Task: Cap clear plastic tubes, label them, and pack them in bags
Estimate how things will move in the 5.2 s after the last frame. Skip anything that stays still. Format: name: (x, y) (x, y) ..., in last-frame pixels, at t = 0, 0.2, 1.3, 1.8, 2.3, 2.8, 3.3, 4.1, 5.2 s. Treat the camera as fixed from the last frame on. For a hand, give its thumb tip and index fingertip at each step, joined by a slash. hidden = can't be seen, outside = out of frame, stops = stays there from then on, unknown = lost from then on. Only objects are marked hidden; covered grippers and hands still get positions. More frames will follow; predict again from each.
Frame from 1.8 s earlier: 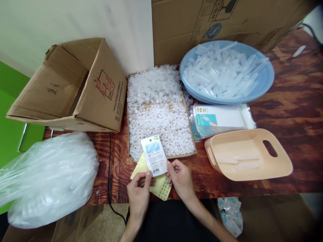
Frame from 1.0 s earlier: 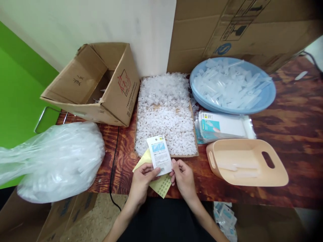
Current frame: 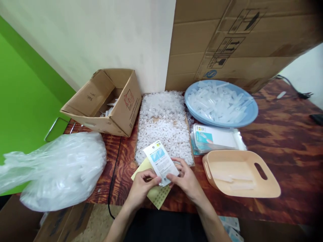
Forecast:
clear plastic tube: hidden hidden hidden hidden hidden hidden (218, 108) (160, 143) (182, 142)
small white plastic cap: hidden hidden hidden hidden hidden (156, 147) (151, 143) (151, 139) hidden
left hand: (162, 178)/(159, 183) (161, 178)/(158, 184) (159, 174)/(156, 171) (159, 175)/(161, 177) (160, 150)/(162, 148) (156, 142)/(158, 143) (151, 137)/(152, 141) (156, 137)/(155, 140) unknown
right hand: (167, 172)/(171, 160) (167, 172)/(166, 168) (169, 173)/(169, 176) unknown

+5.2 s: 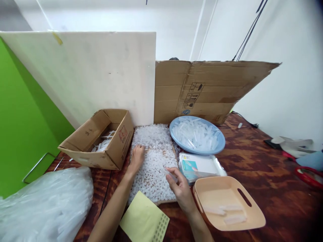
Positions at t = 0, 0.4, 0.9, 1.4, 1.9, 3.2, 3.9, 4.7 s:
clear bag with printed card: (201, 166) (201, 166) (201, 166) (201, 166) (201, 166) (157, 184) (154, 186) (152, 185)
clear plastic tube: (169, 172) (162, 173) (164, 181) (175, 184) (190, 183) (178, 172) (164, 178) (151, 182)
short clear plastic tube: (232, 208) (232, 208) (232, 208) (232, 208) (232, 208) (232, 208) (232, 208) (211, 193)
white adhesive backing strip: hidden hidden hidden hidden hidden (174, 185) (177, 182) (172, 179)
right hand: (167, 175)/(165, 172) (165, 177)/(161, 174) (165, 177)/(164, 186) (171, 182)/(169, 186) (192, 180)/(192, 190) (182, 172)/(189, 174) (177, 176)/(177, 178) (219, 204)/(212, 199)

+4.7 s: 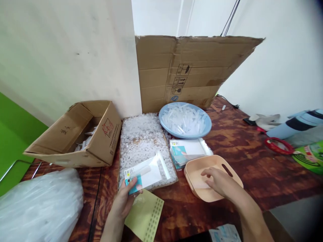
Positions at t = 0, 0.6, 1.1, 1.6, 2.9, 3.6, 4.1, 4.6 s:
clear bag with printed card: (145, 173) (150, 178) (145, 175) (139, 177) (144, 181) (153, 207) (151, 201) (154, 201)
clear plastic tube: (143, 171) (148, 176) hidden hidden hidden hidden hidden hidden
short clear plastic tube: (199, 172) (184, 165) (163, 161) (149, 167) hidden hidden hidden hidden
white adhesive backing strip: (164, 165) (171, 171) (168, 164) (160, 164) (152, 152) (147, 173) (144, 170) (137, 170)
left hand: (137, 177)/(134, 175) (142, 180)/(139, 179) (137, 178)/(136, 177) (133, 179)/(132, 181) (142, 193)/(143, 181) (146, 178)/(150, 173) (139, 171)/(142, 169) (138, 166)/(140, 167)
right hand: (207, 179)/(200, 176) (189, 164)/(194, 157) (166, 167)/(166, 167) (163, 159)/(165, 157) (159, 159)/(153, 157) (148, 176)/(141, 175) (149, 173)/(143, 173) (152, 172)/(146, 169)

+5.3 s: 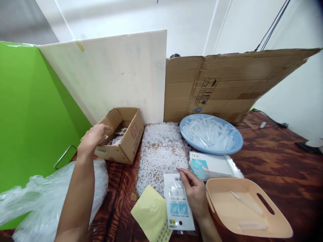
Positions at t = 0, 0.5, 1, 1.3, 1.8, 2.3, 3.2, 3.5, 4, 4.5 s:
clear bag with printed card: (178, 202) (176, 202) (171, 194) (165, 193) (162, 203) (159, 203) (158, 195) (161, 181) (163, 183) (164, 195)
right hand: (181, 173)/(177, 167) (178, 172)/(174, 169) (179, 167)/(180, 165) (173, 170)/(177, 164) (164, 179)/(161, 177) (173, 178)/(170, 175) (171, 178)/(173, 180) (171, 177)/(172, 180) (173, 197)/(173, 200) (175, 205)/(176, 204)

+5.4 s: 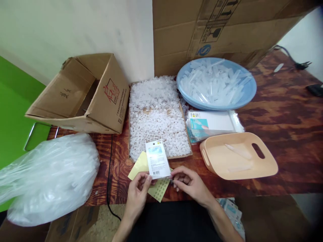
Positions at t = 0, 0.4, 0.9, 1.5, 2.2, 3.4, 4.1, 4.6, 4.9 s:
clear bag with printed card: (157, 159) (157, 160) (156, 162) (155, 163) (157, 166) (166, 158) hidden hidden hidden
long clear plastic tube: (238, 151) (238, 151) (238, 151) (238, 151) (238, 151) (238, 151) (238, 151) (238, 144) (238, 139)
left hand: (152, 176)/(152, 179) (152, 179)/(151, 182) (150, 180)/(149, 184) (150, 180)/(149, 184) (157, 180)/(154, 183) (158, 168)/(157, 172) (151, 153)/(154, 152) (153, 144)/(156, 142) (178, 129)/(176, 124)
right hand: (172, 180)/(170, 174) (169, 173)/(171, 178) (168, 171)/(170, 180) (167, 167)/(171, 179) (171, 166)/(173, 179) (167, 160)/(165, 154) unknown

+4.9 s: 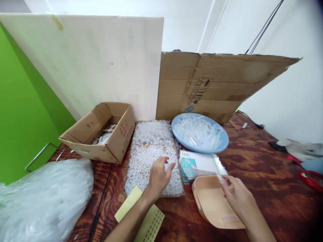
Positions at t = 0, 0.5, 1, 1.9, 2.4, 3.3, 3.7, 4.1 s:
clear bag with printed card: (200, 163) (168, 160) (152, 173) (154, 175) (157, 185) (155, 183) (152, 185) (150, 185)
long clear plastic tube: (223, 182) (206, 178) (178, 169) (157, 174) hidden hidden hidden hidden
left hand: (172, 165)/(171, 161) (158, 158)/(153, 156) (144, 171)/(144, 173) (144, 174)/(143, 170) (153, 182)/(150, 179) (145, 175)/(145, 178) (145, 179)/(142, 178) (142, 180)/(138, 182)
right hand: (221, 180)/(220, 179) (205, 180)/(204, 173) (179, 169)/(182, 168) (171, 169)/(169, 167) (166, 182)/(167, 184) (168, 187)/(163, 179) (162, 188)/(157, 180) (167, 173)/(163, 174)

